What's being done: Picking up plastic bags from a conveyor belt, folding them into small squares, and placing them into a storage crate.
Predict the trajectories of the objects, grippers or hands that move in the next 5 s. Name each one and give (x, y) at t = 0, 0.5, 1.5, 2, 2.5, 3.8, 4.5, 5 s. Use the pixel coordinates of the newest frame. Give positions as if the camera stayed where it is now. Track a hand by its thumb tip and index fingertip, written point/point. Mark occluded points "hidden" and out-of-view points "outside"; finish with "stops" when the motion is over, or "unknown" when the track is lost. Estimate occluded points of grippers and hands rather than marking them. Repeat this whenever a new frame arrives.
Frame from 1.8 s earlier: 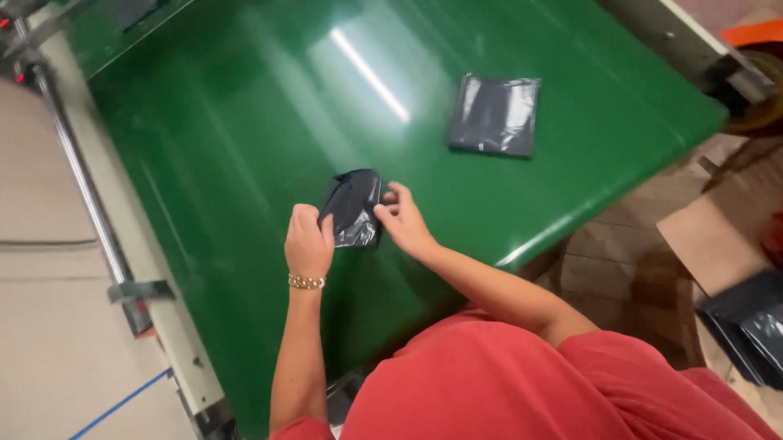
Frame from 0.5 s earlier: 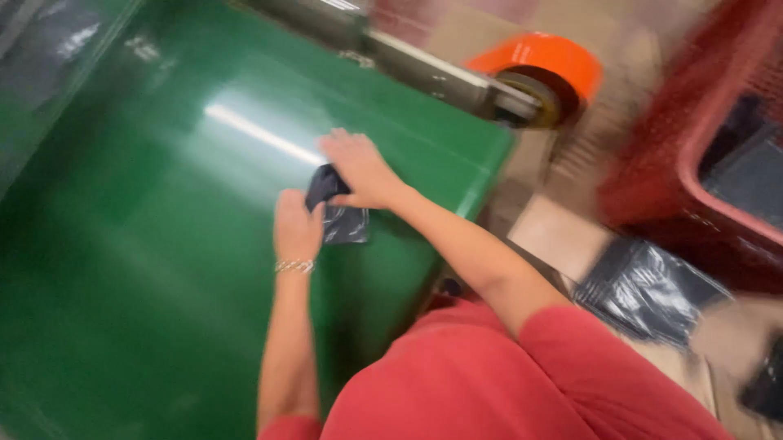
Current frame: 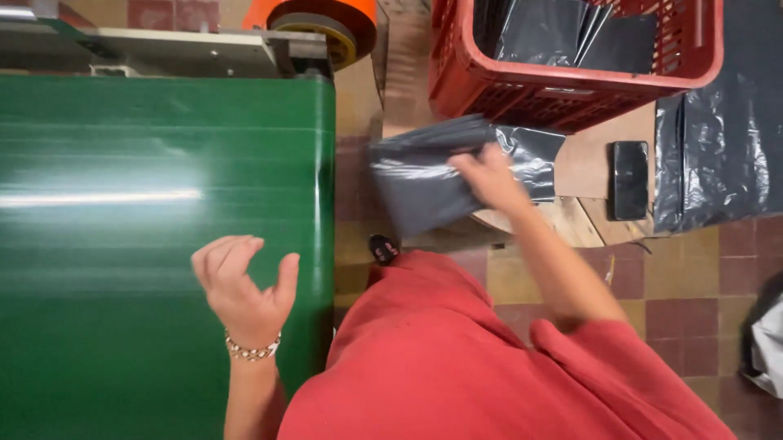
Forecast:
black plastic bag: (428, 175) (527, 167) (502, 157) stops
black plastic bag: hidden hidden hidden outside outside (126, 313) (148, 357) (181, 286)
left hand: (295, 255)/(256, 241) (330, 263)/(312, 246) (299, 332)/(282, 317) (278, 402)/(262, 391) (283, 393)/(266, 381) (325, 310)/(290, 315) (172, 418)/(174, 415) (94, 351)/(92, 356)
right hand: (453, 163)/(454, 153) (544, 155)/(545, 152) (550, 152)/(562, 141) (471, 170)/(493, 126) (391, 229)/(390, 207) (262, 200)/(256, 171) (237, 215)/(221, 215) (147, 202)/(143, 185)

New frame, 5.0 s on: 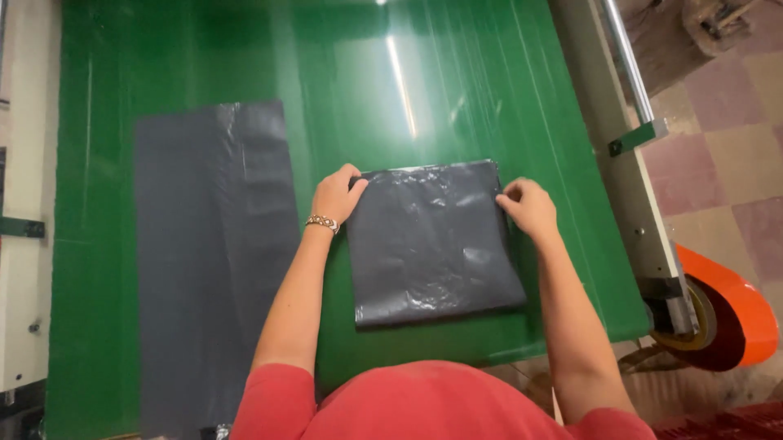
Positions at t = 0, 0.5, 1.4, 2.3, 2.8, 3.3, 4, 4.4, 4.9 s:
black plastic bag: (433, 242) (434, 243) (430, 289) (464, 317) (477, 286) stops
black plastic bag: (218, 263) (218, 263) (218, 263) (218, 263) (218, 263) (222, 269) (222, 239) (240, 187) (251, 176)
left hand: (366, 183)/(359, 178) (383, 212)/(381, 211) (363, 261)/(359, 243) (450, 344)/(442, 336) (452, 265)/(436, 261) (359, 399)/(345, 346) (168, 381)/(171, 360) (121, 171)/(114, 172) (151, 130)/(132, 122)
right hand: (495, 199)/(506, 192) (469, 185)/(480, 169) (495, 313)/(486, 310) (432, 363)/(422, 348) (489, 305)/(487, 301) (386, 379)/(381, 352) (288, 333)/(284, 329) (256, 156)/(261, 154) (269, 120)/(274, 86)

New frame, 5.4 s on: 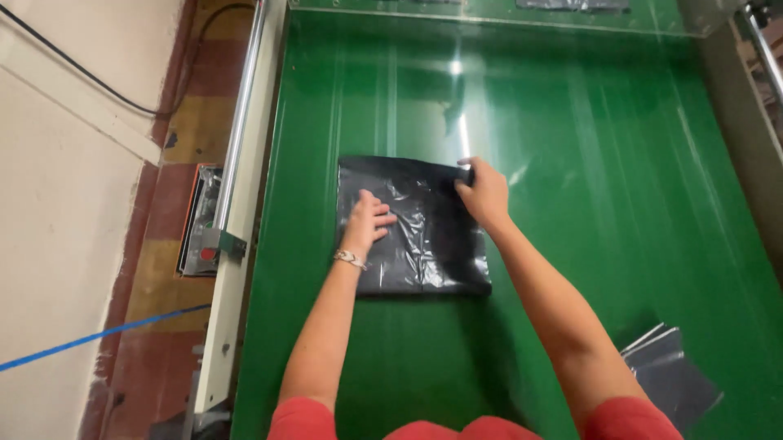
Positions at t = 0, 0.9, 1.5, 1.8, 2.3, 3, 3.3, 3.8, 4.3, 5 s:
black plastic bag: (414, 227) (416, 268) (439, 327) (431, 299) (434, 289) (690, 404) (676, 390) (686, 380) (642, 365) outside
left hand: (365, 194)/(382, 203) (363, 304)/(359, 298) (423, 333)/(417, 344) (393, 282)/(394, 291) (421, 274)/(402, 270) (650, 354)/(627, 341) (655, 352)/(632, 344) (660, 363)/(660, 332) (633, 343)/(633, 324) outside
right hand: (461, 186)/(468, 174) (473, 293)/(466, 284) (429, 385)/(410, 369) (447, 330)/(439, 321) (444, 305)/(441, 301) (699, 428)/(771, 429) (679, 410)/(741, 407) (659, 398)/(691, 379) (648, 391)/(710, 381) outside

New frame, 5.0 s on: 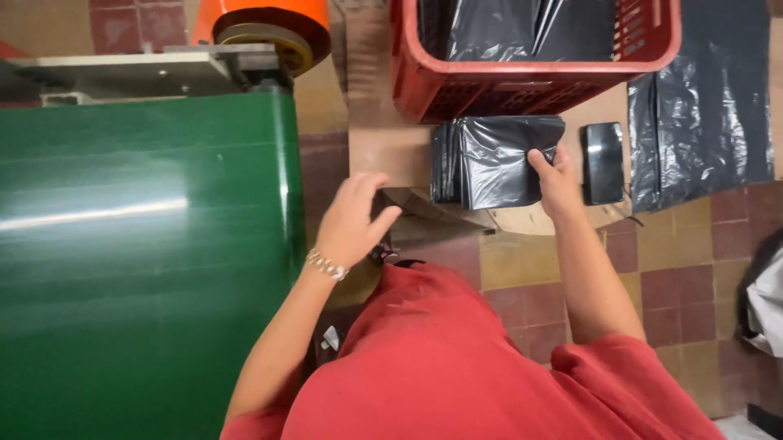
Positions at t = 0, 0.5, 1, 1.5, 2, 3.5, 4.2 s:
black plastic bag: (509, 160) (498, 159) (486, 166) (486, 154) (482, 161) stops
left hand: (397, 208)/(386, 179) (467, 175)/(441, 149) (467, 180)/(439, 150) (496, 183)/(504, 134) (493, 190)/(496, 143) outside outside
right hand: (526, 149)/(532, 136) (519, 143)/(534, 135) (512, 152)/(529, 140) (511, 146)/(532, 123) (508, 146)/(521, 126) (250, 388)/(241, 384) (240, 328)/(232, 322)

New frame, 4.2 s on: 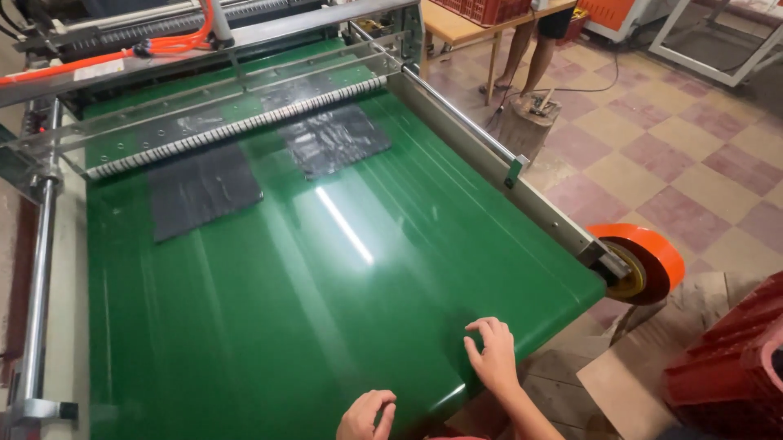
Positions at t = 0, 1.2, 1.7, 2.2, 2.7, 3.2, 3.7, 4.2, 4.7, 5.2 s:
black plastic bag: (330, 134) (427, 273) (431, 272) (429, 266) (422, 237) (404, 234) (401, 244) (397, 232) (408, 233) (407, 241)
left hand: (389, 404)/(395, 401) (457, 385)/(455, 384) (460, 404)/(457, 376) (458, 377)/(457, 375) (420, 296)/(418, 290) (360, 218)/(348, 217) (379, 210)/(368, 200) (328, 239)/(359, 235) (392, 248)/(380, 228) (401, 286)/(381, 263)
right hand: (467, 340)/(468, 331) (524, 319)/(550, 303) (517, 314)/(544, 304) (536, 322)/(561, 319) (584, 282)/(590, 280) (468, 206)/(471, 197) (405, 199)/(403, 183) (444, 224)/(438, 218) (417, 235)/(410, 222) (431, 227)/(431, 202)

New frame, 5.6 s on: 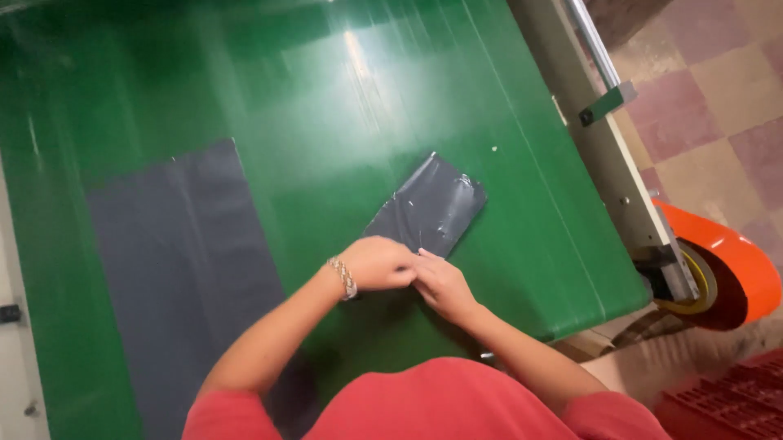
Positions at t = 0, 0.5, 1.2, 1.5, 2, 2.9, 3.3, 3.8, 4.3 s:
black plastic bag: (190, 287) (190, 287) (243, 284) (254, 274) (252, 229) (247, 212) (248, 222) (262, 227) (255, 255)
left hand: (415, 268)/(409, 265) (405, 208)/(390, 214) outside/(280, 409) outside (82, 278)/(73, 281) (119, 303)/(111, 304) (137, 312)/(117, 309) (193, 269)/(188, 247) (43, 285)/(102, 271)
right hand: (410, 279)/(403, 267) (461, 241)/(457, 231) (334, 433)/(285, 415) (326, 434)/(279, 419) (251, 259)/(247, 251) (268, 267)/(265, 245) (267, 249)/(269, 226) (231, 177)/(237, 151) (239, 275)/(229, 280)

